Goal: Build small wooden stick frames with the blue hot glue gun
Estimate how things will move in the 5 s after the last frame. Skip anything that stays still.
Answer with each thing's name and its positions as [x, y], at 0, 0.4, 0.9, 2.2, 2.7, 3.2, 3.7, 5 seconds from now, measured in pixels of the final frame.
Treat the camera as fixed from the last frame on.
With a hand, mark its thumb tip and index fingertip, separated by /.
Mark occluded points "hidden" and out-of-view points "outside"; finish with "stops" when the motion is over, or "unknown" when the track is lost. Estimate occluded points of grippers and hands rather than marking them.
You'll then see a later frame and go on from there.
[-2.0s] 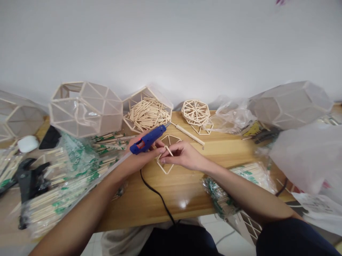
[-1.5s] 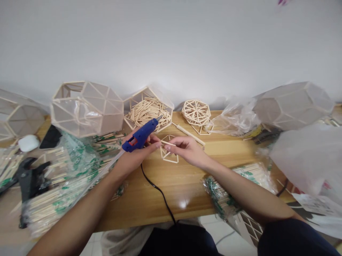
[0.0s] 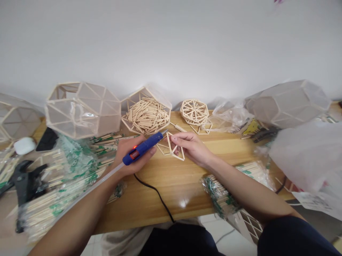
right hand: [170, 139]/[165, 142] [170, 139]/[165, 142] [169, 139]/[166, 142] [169, 138]/[167, 143] [169, 138]/[168, 145] [170, 138]/[168, 144] [170, 138]/[168, 144] [172, 134]/[171, 139]

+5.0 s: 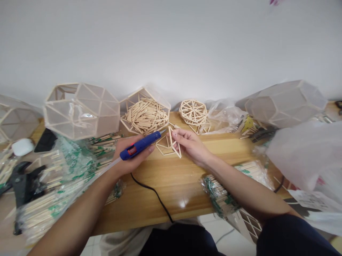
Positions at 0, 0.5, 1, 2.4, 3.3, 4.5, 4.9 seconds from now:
small diamond-shaped wooden stick frame: [175, 142] [181, 141] [182, 140] [183, 140] stops
left hand: [153, 146]/[143, 154] [154, 148]/[145, 154] [154, 147]/[144, 155] [153, 147]/[144, 155] [153, 146]/[149, 151] [153, 146]/[149, 152] [152, 147]/[149, 154]
right hand: [171, 134]/[170, 139] [169, 135]/[171, 139] [171, 139]/[172, 143] [172, 143]/[172, 145] stops

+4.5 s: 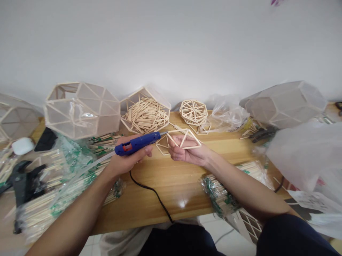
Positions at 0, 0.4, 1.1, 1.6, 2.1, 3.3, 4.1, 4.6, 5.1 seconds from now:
blue hot glue gun: [138, 144] [138, 144] [136, 145] [135, 142] [134, 139] [139, 138] [145, 142] stops
small diamond-shaped wooden stick frame: [184, 139] [185, 139] [186, 141] [187, 141] [183, 142] [161, 149] stops
left hand: [153, 146]/[150, 152] [153, 147]/[150, 154] [150, 151]/[150, 152] [148, 147]/[148, 151] [150, 141]/[147, 149] [158, 145]/[148, 147] [163, 151]/[153, 148] [162, 150]/[155, 146] [161, 149]/[155, 146]
right hand: [173, 143]/[173, 146] [174, 143]/[175, 146] [174, 146]/[177, 151] [176, 145]/[179, 150] [170, 145]/[172, 151] [164, 143]/[165, 145] [164, 147]/[164, 144] stops

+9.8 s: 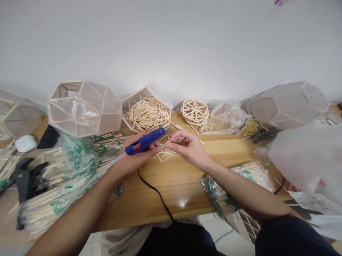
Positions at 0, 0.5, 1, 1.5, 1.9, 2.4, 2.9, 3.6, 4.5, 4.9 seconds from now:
small diamond-shaped wooden stick frame: [164, 150] [164, 150] [164, 149] [171, 147] stops
left hand: [161, 148]/[155, 146] [162, 148]/[154, 146] [160, 145]/[154, 144] [158, 146]/[158, 145] [158, 147]/[157, 148] [157, 147]/[155, 151] [156, 147]/[152, 152] [156, 147]/[151, 152] [156, 145]/[157, 145] [157, 147]/[161, 140]
right hand: [166, 147]/[170, 143] [166, 146]/[170, 143] [166, 145]/[164, 144] [169, 139]/[167, 140] stops

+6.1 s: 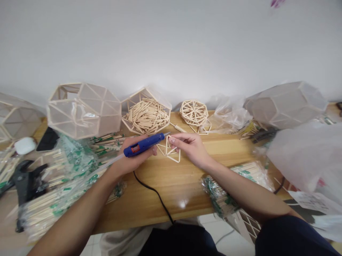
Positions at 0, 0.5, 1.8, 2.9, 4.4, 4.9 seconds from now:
blue hot glue gun: [144, 145] [144, 145] [134, 139] [143, 140] [136, 136] [90, 134]
small diamond-shaped wooden stick frame: [173, 149] [173, 149] [173, 149] [164, 153] [162, 147] [161, 163]
left hand: [155, 148]/[154, 152] [155, 147]/[154, 152] [151, 142]/[148, 150] [160, 147]/[151, 147] [155, 140]/[145, 143] [77, 122]/[120, 137]
right hand: [168, 140]/[165, 140] [168, 140]/[165, 139] [168, 139]/[165, 139] [163, 150]/[163, 148] [164, 145]/[164, 146] [160, 160]/[160, 157]

